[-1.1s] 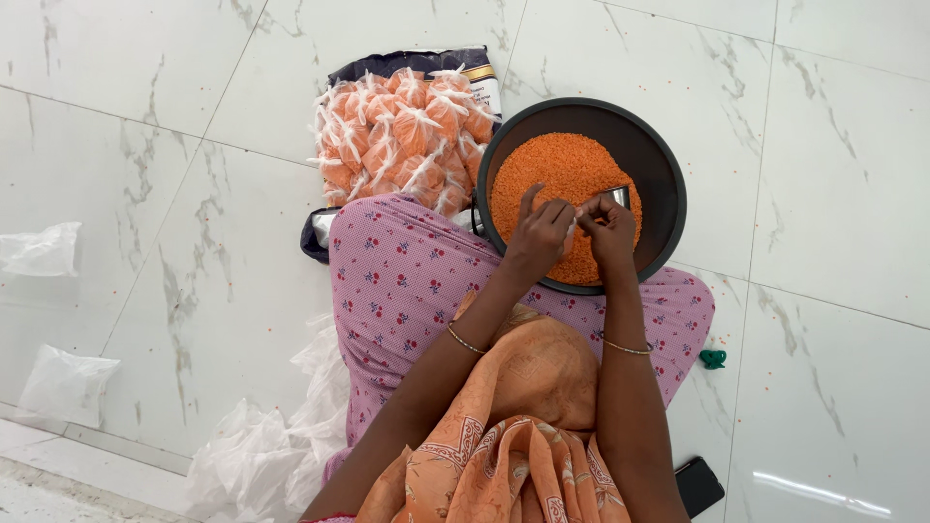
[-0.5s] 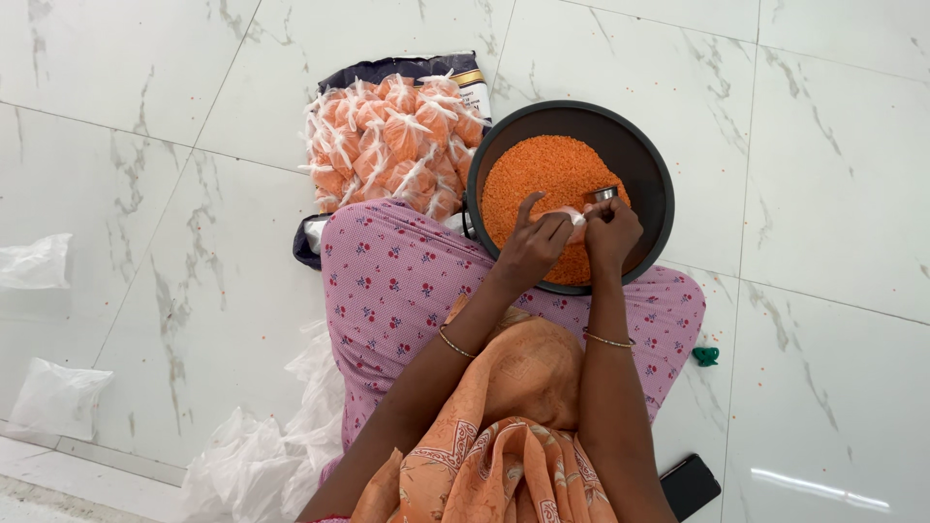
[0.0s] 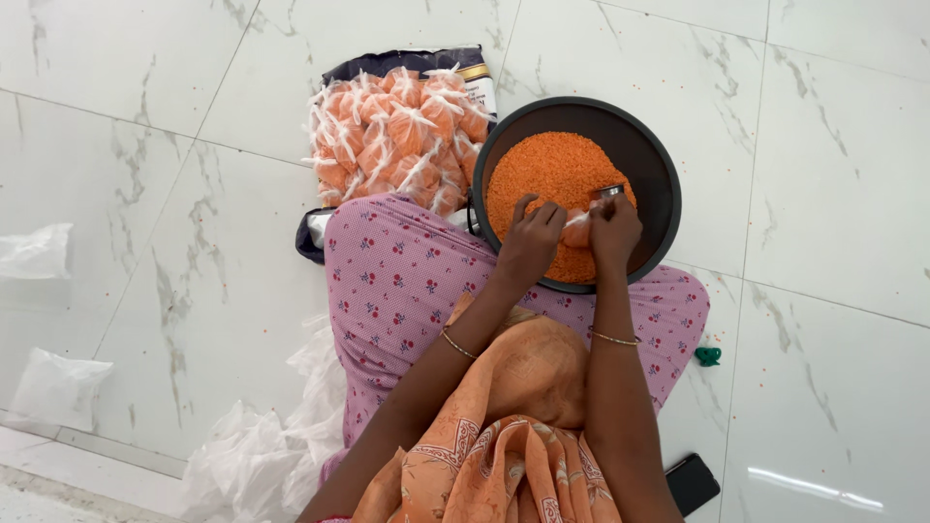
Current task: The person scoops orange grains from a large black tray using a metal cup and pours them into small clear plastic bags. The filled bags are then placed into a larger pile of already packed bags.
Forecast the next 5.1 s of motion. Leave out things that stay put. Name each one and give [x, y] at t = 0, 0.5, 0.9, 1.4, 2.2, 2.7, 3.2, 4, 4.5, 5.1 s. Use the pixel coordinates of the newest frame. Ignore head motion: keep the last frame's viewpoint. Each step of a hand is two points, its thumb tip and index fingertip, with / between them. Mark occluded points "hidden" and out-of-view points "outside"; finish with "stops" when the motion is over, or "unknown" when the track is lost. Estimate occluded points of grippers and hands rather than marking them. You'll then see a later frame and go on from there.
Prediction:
small filled bag of orange grains: [575, 230] [565, 226] [564, 217] [568, 214] [457, 175] stops
empty clear plastic bag: hidden hidden hidden hidden hidden hidden hidden hidden [236, 395] [229, 362]
heap of empty plastic bags: [270, 450] [270, 450] [270, 450] [270, 450] [270, 450] [270, 450] [270, 450] [287, 453] [299, 426] [292, 403]
left hand: [554, 225]/[561, 220] [551, 224]/[553, 197] [561, 227]/[561, 200] [558, 217]/[553, 207] [457, 176]/[451, 177] [461, 183]/[467, 171] [453, 164]/[457, 158] [303, 428]/[267, 432] [290, 384]/[290, 376] [253, 371]/[217, 374]
right hand: [590, 207]/[601, 209] [575, 220]/[575, 213] [569, 209]/[571, 199] [599, 190]/[600, 199] [598, 187]/[600, 202] [590, 189]/[595, 202] [589, 191]/[592, 206] [576, 194]/[581, 205] stops

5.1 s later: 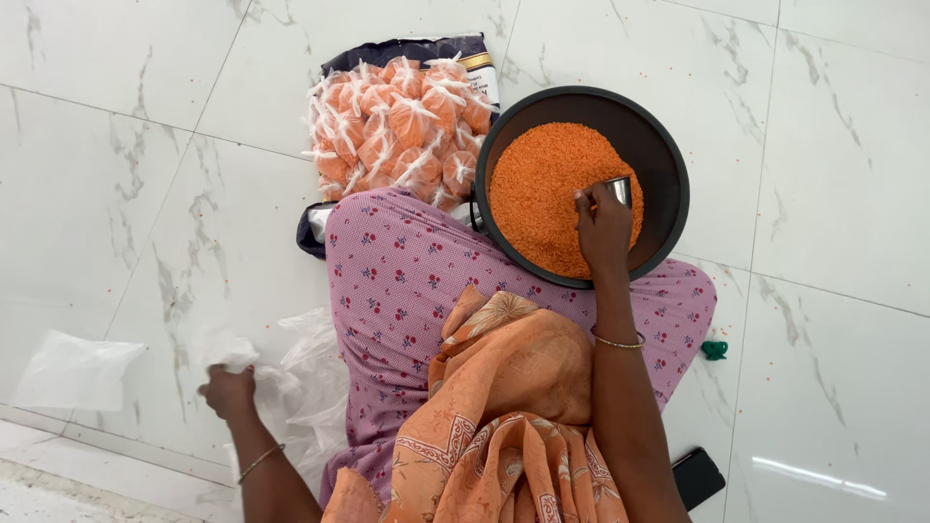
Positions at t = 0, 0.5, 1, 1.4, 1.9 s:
empty clear plastic bag: [230, 353] [242, 321] [470, 168] [586, 180] [593, 171]
left hand: [254, 363]/[218, 365] [237, 340]/[229, 351] [466, 199]/[464, 200] [566, 188]/[564, 180] [557, 188]/[567, 171]
right hand: [576, 191]/[581, 204] [572, 194]/[577, 210] [580, 190]/[583, 203] [590, 191]/[599, 186] [586, 187]/[607, 186]

